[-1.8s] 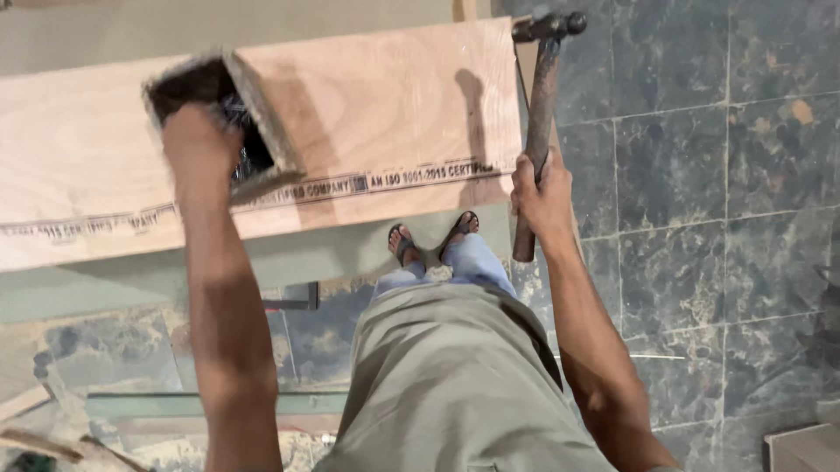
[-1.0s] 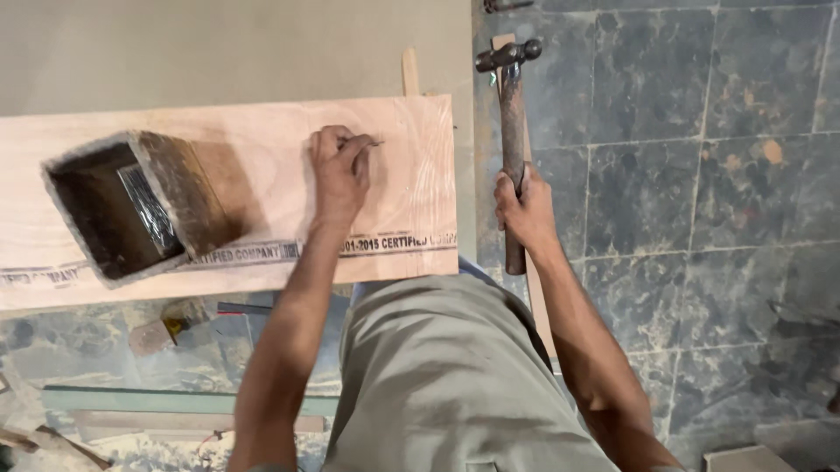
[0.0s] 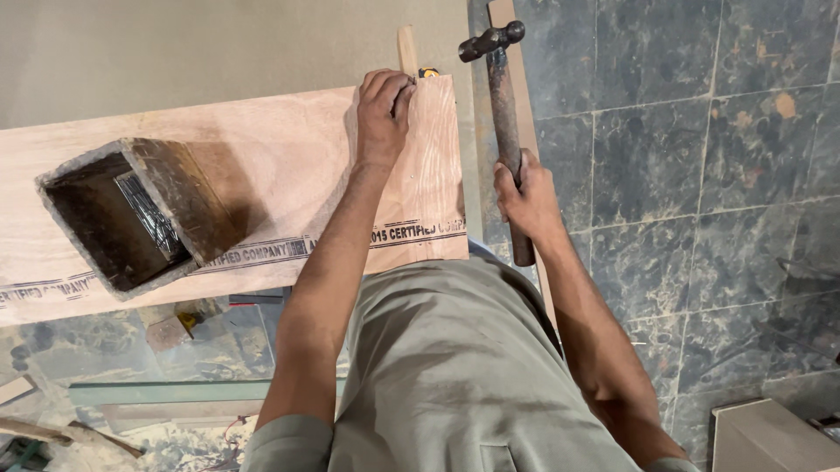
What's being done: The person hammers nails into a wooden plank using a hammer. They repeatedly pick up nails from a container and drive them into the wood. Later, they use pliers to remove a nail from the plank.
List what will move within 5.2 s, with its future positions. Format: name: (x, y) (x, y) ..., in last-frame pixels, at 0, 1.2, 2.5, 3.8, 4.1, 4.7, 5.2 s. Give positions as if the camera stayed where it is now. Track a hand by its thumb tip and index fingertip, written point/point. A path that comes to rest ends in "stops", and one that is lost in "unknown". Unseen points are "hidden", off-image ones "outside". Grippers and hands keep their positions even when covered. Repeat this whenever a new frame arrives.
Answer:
ball-peen hammer: (505, 121) (478, 119) (488, 117) (567, 138) (486, 119) (463, 138) (485, 132)
left hand: (411, 88)/(410, 79) (407, 94)/(408, 82) (391, 158)/(394, 131) (397, 173)/(398, 146) (381, 166)/(388, 138) (390, 168)/(390, 140) (393, 175)/(396, 143)
right hand: (498, 167)/(502, 171) (495, 170)/(519, 165) (501, 182)/(512, 174) (518, 194)/(523, 185) (488, 180)/(500, 165) (479, 183)/(495, 168) (486, 183)/(499, 168)

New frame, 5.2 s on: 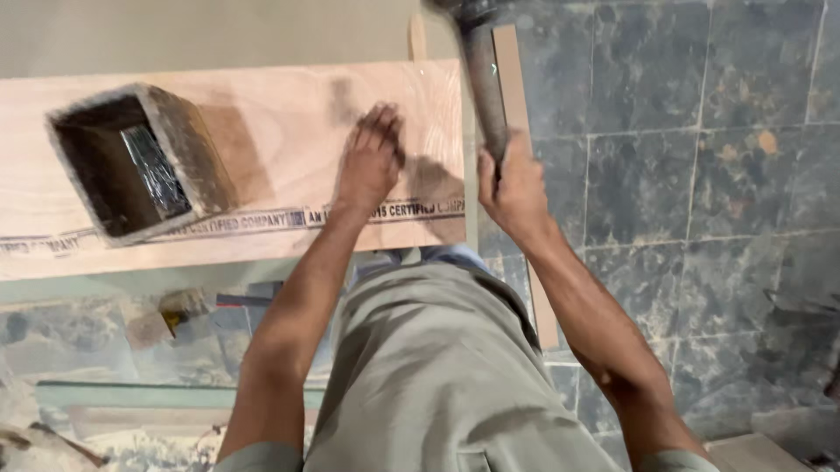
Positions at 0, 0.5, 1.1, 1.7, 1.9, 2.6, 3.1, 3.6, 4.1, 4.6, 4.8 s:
ball-peen hammer: (488, 102) (527, 107) (464, 111) (475, 113) (481, 128) (505, 180) (508, 214) (498, 262) (505, 281) (498, 283) (495, 284)
left hand: (395, 151)/(401, 119) (392, 151)/(396, 118) (391, 146)/(397, 114) (376, 151)/(377, 123) (186, 148)/(165, 135) (138, 167)/(135, 157) (192, 173)/(194, 168) (424, 235)/(425, 230) stops
right hand: (487, 153)/(500, 139) (499, 150)/(515, 145) (471, 150)/(488, 140) (478, 155)/(488, 148) (471, 176)/(481, 175) (498, 218)/(503, 219) (491, 242)/(491, 248) (480, 280)/(481, 286) (492, 306)/(493, 311) (495, 320)/(500, 321) (490, 317)/(494, 316)

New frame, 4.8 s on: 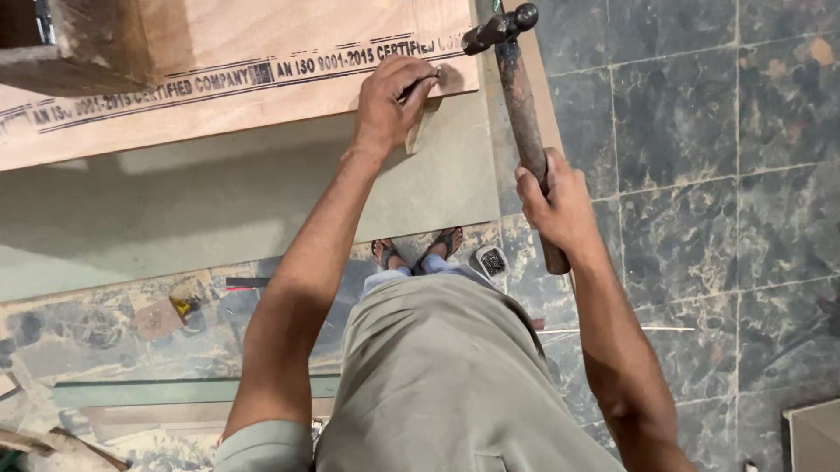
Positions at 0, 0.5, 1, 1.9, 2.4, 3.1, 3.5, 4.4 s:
ball-peen hammer: (522, 121) (522, 116) (524, 106) (507, 122) (517, 110) (606, 85) (597, 79) (590, 116)
steel nail: (433, 75) (432, 74) (432, 75) (435, 65) (433, 76) (431, 97) stops
left hand: (431, 83)/(428, 72) (427, 86)/(425, 72) (426, 85)/(425, 71) (429, 88)/(429, 71) (428, 94)/(433, 77) (418, 121)/(416, 99) (401, 151)/(404, 126) (399, 154)/(404, 143)
right hand: (521, 168)/(525, 171) (529, 159)/(541, 157) (541, 153)/(565, 143) (538, 169)/(559, 156) (546, 157)/(568, 151) (568, 163)/(593, 149) (563, 167)/(583, 148) (533, 171)/(542, 167)

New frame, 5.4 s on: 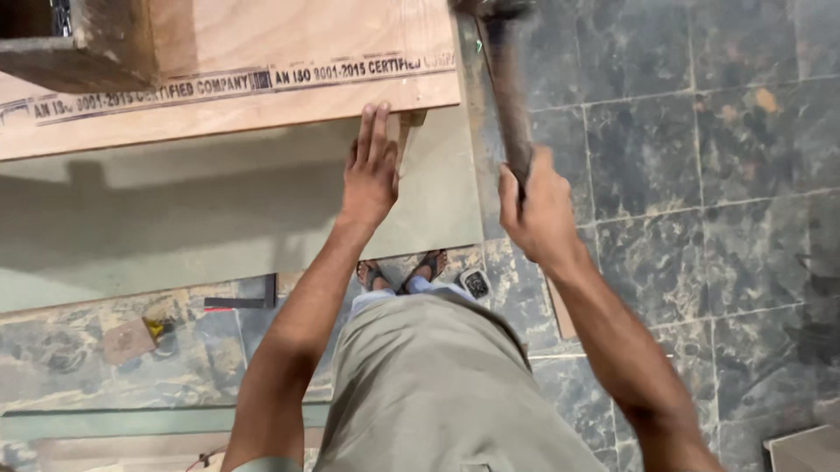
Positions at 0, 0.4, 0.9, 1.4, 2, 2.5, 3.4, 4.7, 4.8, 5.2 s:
ball-peen hammer: (513, 115) (487, 102) (517, 132) (517, 134) (459, 144) (463, 142) (463, 142) (463, 99) (474, 91) (509, 21)
steel nail: hidden hidden hidden hidden hidden hidden hidden hidden outside (384, 24)
left hand: (386, 160)/(390, 151) (386, 157)/(389, 147) (386, 166)/(389, 152) (388, 167)/(391, 152) (389, 166)/(394, 142) (426, 117)/(366, 63) (409, 116)/(379, 69) outside outside (387, 24)/(389, 12)
right hand: (506, 171)/(524, 158) (493, 169)/(510, 154) (496, 186)/(513, 169) (496, 193)/(513, 182) (466, 187)/(485, 180) (470, 182)/(489, 175) (470, 183)/(488, 172) (448, 143)/(451, 150) (459, 131)/(463, 140) (497, 61)/(501, 75)

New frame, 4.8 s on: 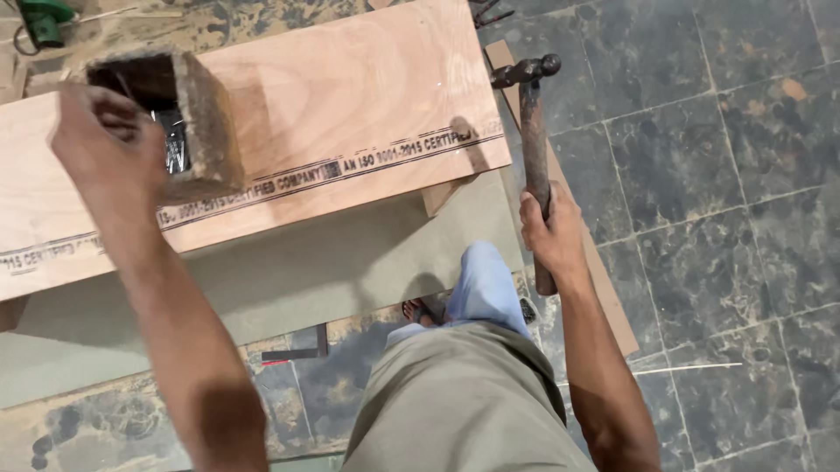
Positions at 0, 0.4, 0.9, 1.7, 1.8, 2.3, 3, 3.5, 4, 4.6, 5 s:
ball-peen hammer: (535, 157) (560, 92) (587, 89) (560, 97) (557, 94) (550, 59) (531, 91) (539, 92) (540, 77) (683, 55) (553, 64)
steel nail: (125, 89) (442, 103) (452, 69) (456, 70) (455, 72) (454, 71) (457, 71) (463, 75) (456, 74) stops
left hand: (152, 127)/(133, 116) (444, 106)/(444, 95) (450, 75)/(448, 66) (455, 78)/(450, 71) (452, 80)/(449, 71) (453, 79)/(450, 71) (451, 82)/(452, 70) (457, 84)/(453, 73) (450, 82)/(449, 72) (445, 136)/(443, 113) (444, 139)/(443, 114)
right hand: (526, 195)/(529, 201) (554, 128)/(557, 138) (585, 123)/(590, 133) (568, 133)/(571, 136) (568, 130)/(574, 132) (570, 102)/(581, 88) (552, 123)/(567, 108) (556, 129)/(571, 115) (562, 119)/(574, 109) (600, 109)/(602, 116) (570, 119)/(580, 109)

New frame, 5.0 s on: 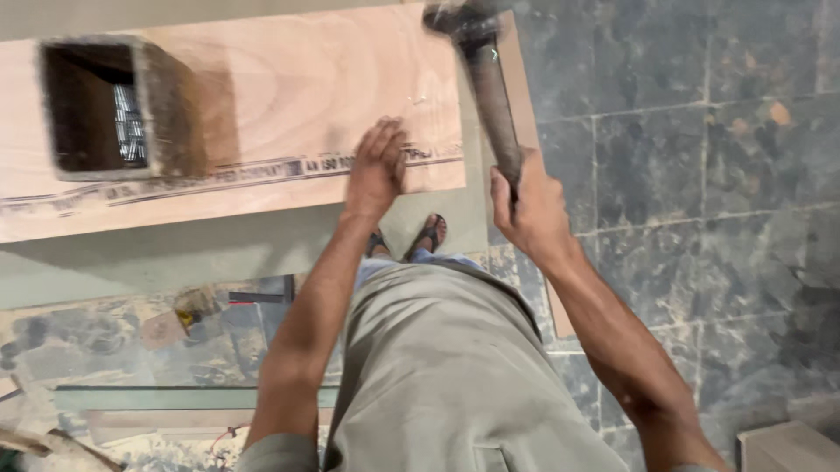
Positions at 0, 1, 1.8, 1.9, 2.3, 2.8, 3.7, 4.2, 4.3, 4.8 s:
ball-peen hammer: (497, 123) (596, 147) (469, 127) (504, 113) (481, 129) (492, 128) (467, 134) (468, 126) (472, 123) (440, 131)
left hand: (401, 156)/(402, 132) (397, 159)/(400, 134) (397, 156)/(399, 131) (397, 157)/(400, 131) (401, 159)/(401, 134) (398, 157)/(400, 133) (399, 159)/(401, 132) (337, 152)/(332, 130) (335, 152)/(331, 132) (257, 157)/(209, 133)
right hand: (504, 177)/(515, 169) (521, 184)/(527, 174) (476, 174)/(488, 168) (497, 176)/(510, 167) (487, 178)/(500, 169) (487, 178)/(499, 166) (479, 175)/(493, 167) (467, 166)/(472, 168) (471, 167)/(480, 165) (443, 162)/(452, 157)

